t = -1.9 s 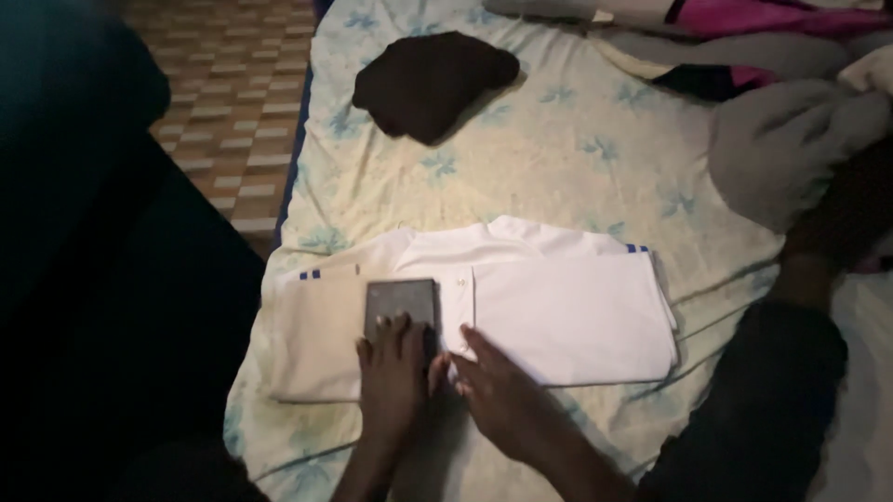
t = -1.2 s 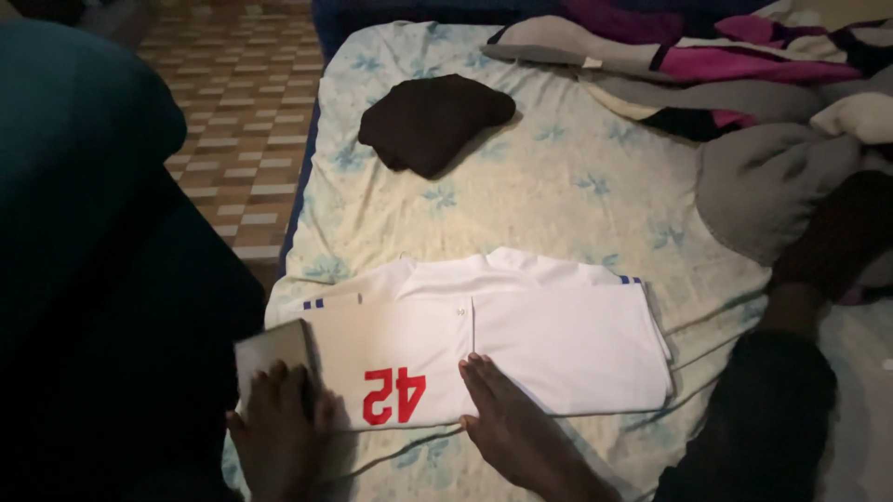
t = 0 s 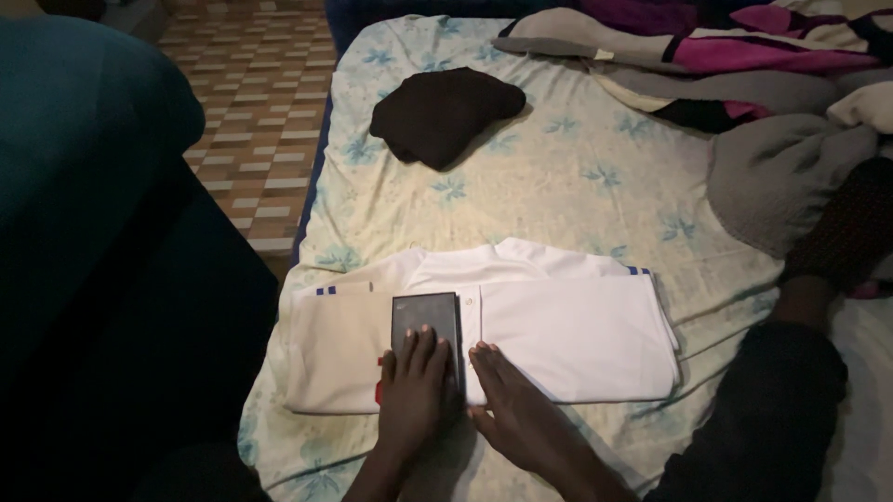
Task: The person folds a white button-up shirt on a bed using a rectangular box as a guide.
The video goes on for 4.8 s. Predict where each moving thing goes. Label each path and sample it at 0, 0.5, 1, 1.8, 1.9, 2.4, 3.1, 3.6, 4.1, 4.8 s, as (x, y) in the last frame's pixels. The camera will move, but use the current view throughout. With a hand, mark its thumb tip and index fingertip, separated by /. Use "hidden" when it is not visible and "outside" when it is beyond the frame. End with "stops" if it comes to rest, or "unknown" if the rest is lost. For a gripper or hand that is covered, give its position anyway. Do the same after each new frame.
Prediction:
black rectangular box: (426, 346) (424, 319) (424, 374) (431, 331) (443, 337) (518, 352) (520, 334) (526, 324) (592, 334) (521, 337)
left hand: (446, 379)/(438, 342) (445, 353)/(437, 314) (455, 417)/(442, 367) (453, 356)/(442, 328) (460, 366)/(453, 336) (489, 394)/(502, 349) (403, 356)/(400, 323) (403, 355)/(392, 317) (418, 372)/(405, 323) (420, 368)/(405, 323)
right hand: (475, 415)/(479, 353) (474, 416)/(477, 359) (476, 417)/(480, 358) (501, 403)/(483, 351) (503, 397)/(485, 348) (506, 390)/(519, 348) (495, 372)/(523, 323) (497, 363)/(504, 325) (555, 360)/(570, 317) (490, 388)/(494, 348)

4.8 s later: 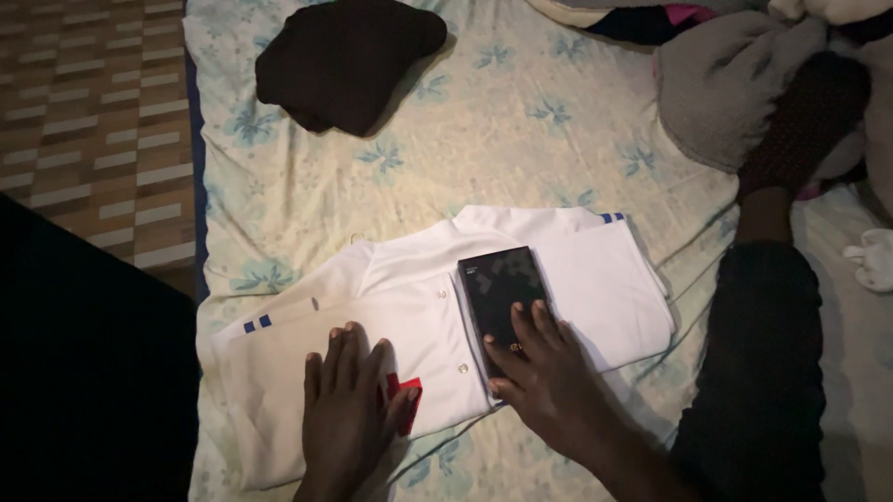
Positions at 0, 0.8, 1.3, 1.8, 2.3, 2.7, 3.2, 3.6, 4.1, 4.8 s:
black rectangular box: (511, 319) (528, 286) (532, 304) (532, 304) (522, 303) (612, 258) (519, 323) (467, 351) (348, 354) (256, 359)
left hand: (409, 389)/(376, 341) (408, 386)/(376, 338) (368, 268)/(346, 243) (377, 243)/(344, 249) (395, 356)/(379, 317) (370, 383)/(352, 347) (398, 386)/(388, 362) (402, 382)/(381, 342) (397, 385)/(380, 340) (326, 399)/(284, 332)
right hand: (497, 392)/(490, 345) (521, 361)/(510, 305) (513, 199)/(531, 177) (470, 217)/(492, 199) (509, 344)/(504, 293) (560, 294)/(579, 245) (479, 411)/(487, 316) (460, 464)/(461, 379) (474, 389)/(486, 334) (475, 384)/(486, 332)

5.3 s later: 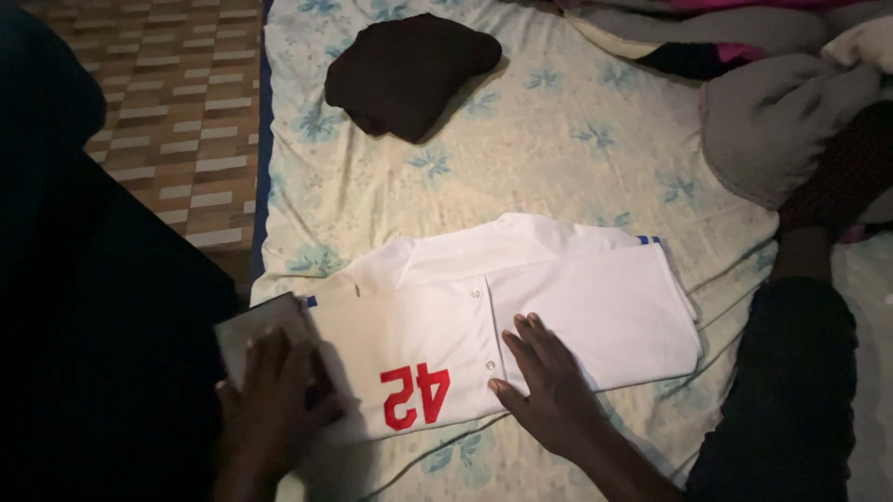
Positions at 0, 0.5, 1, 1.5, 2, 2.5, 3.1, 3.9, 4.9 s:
black rectangular box: (279, 367) (408, 343) (388, 313) (487, 319) (539, 329) (639, 294) (545, 330) (538, 312) (539, 311)
left hand: (341, 417)/(308, 344) (431, 396)/(409, 335) (386, 377)/(363, 335) (455, 416)/(456, 356) (458, 408)/(448, 360) (456, 407)/(449, 359) (462, 403)/(451, 356) (462, 400)/(452, 356) (454, 399)/(450, 352)
right hand: (499, 384)/(511, 336) (497, 385)/(510, 337) (495, 384)/(507, 335) (481, 412)/(481, 352) (518, 404)/(520, 343) (609, 342)/(629, 302) (530, 389)/(541, 342) (521, 363)/(546, 307) (520, 366)/(564, 293)

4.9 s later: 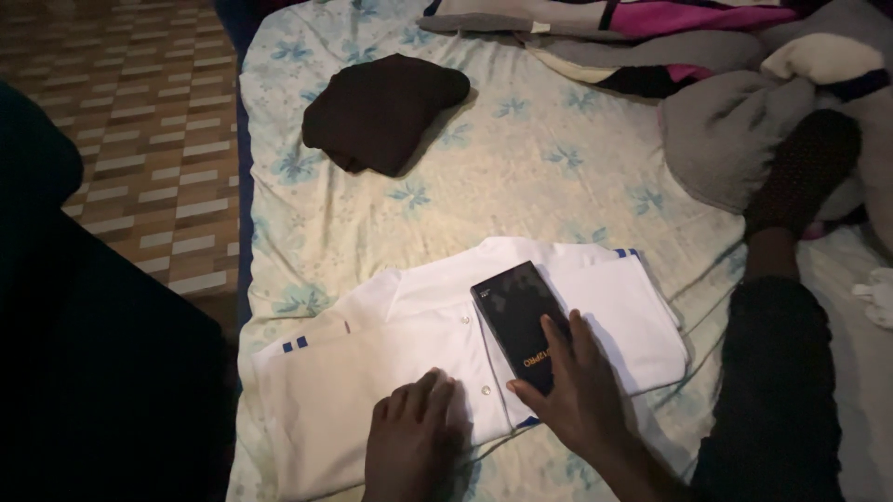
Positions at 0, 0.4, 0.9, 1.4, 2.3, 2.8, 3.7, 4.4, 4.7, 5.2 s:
black rectangular box: (529, 329) (514, 321) (518, 300) (523, 341) (525, 335) (535, 350) (653, 317) (544, 381) (479, 413) (413, 356)
left hand: (452, 426)/(445, 379) (407, 390)/(372, 349) (407, 388)/(374, 349) (406, 390)/(373, 351) (405, 390)/(375, 349) (406, 390)/(377, 351) (405, 389)/(376, 351) (390, 402)/(362, 355) (327, 390)/(298, 356) (278, 375)/(259, 363)
right hand: (514, 387)/(551, 311) (502, 373)/(535, 315) (504, 351)/(551, 284) (509, 401)/(547, 327) (510, 398)/(542, 323) (524, 419)/(564, 328) (620, 358)/(678, 301) (526, 444)/(564, 361) (480, 491)/(497, 421) (400, 420)/(421, 360)

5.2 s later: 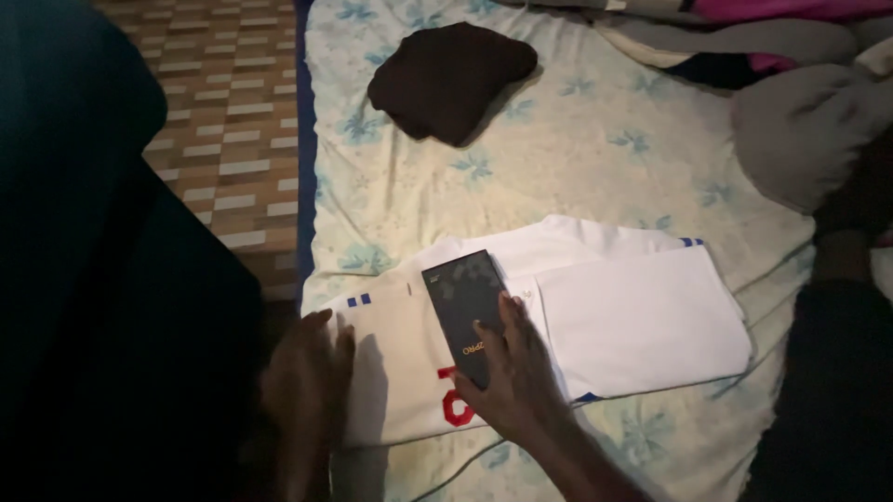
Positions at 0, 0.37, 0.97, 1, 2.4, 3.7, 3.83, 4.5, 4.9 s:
black rectangular box: (474, 319) (419, 377) (389, 370) (389, 376) (473, 388) (416, 332) (419, 301) (454, 377) (465, 343)
left hand: (341, 324)/(322, 312) (338, 322)/(324, 325) (320, 312)/(323, 318) (319, 312)/(325, 320) (406, 327)/(391, 307) (371, 311)/(356, 293) (386, 316)/(361, 294) (396, 322)/(370, 294) (363, 310)/(347, 287)
right hand: (458, 379)/(481, 324) (410, 438)/(423, 379) (364, 454)/(365, 386) (364, 466)/(364, 397) (423, 465)/(451, 391) (396, 412)/(402, 340) (407, 356)/(403, 304) (416, 460)/(433, 390) (425, 404)/(447, 345)

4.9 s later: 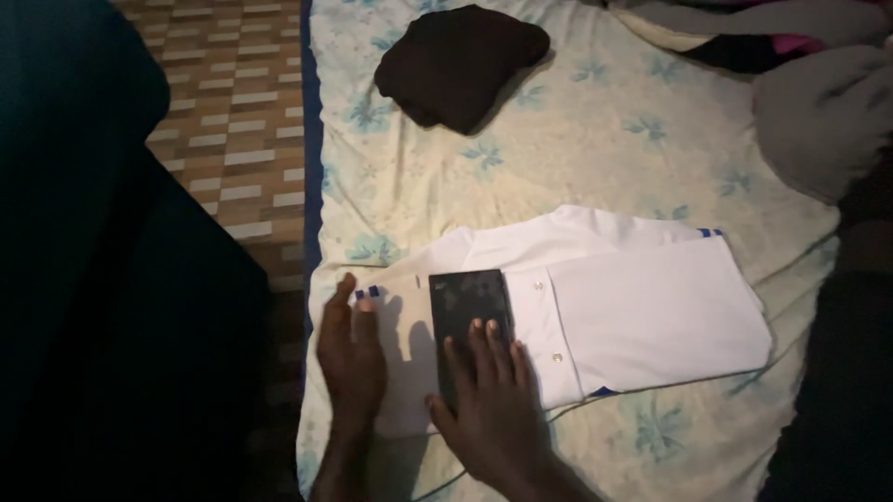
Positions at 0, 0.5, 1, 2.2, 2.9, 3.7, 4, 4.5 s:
black rectangular box: (473, 337) (395, 386) (386, 347) (421, 367) (466, 317) (544, 376) (589, 346) (597, 261)
left hand: (368, 305)/(352, 281) (285, 307)/(281, 301) (317, 311)/(308, 303) (394, 316)/(373, 287) (402, 318)/(380, 292) (482, 345)/(477, 326) (519, 377)/(525, 344) (538, 386)/(526, 344)
right hand: (432, 401)/(455, 340) (370, 482)/(371, 400) (356, 419)/(363, 353) (412, 475)/(426, 432) (432, 381)/(449, 317) (528, 456)/(533, 397) (561, 408)/(568, 364) (561, 294)/(571, 266)

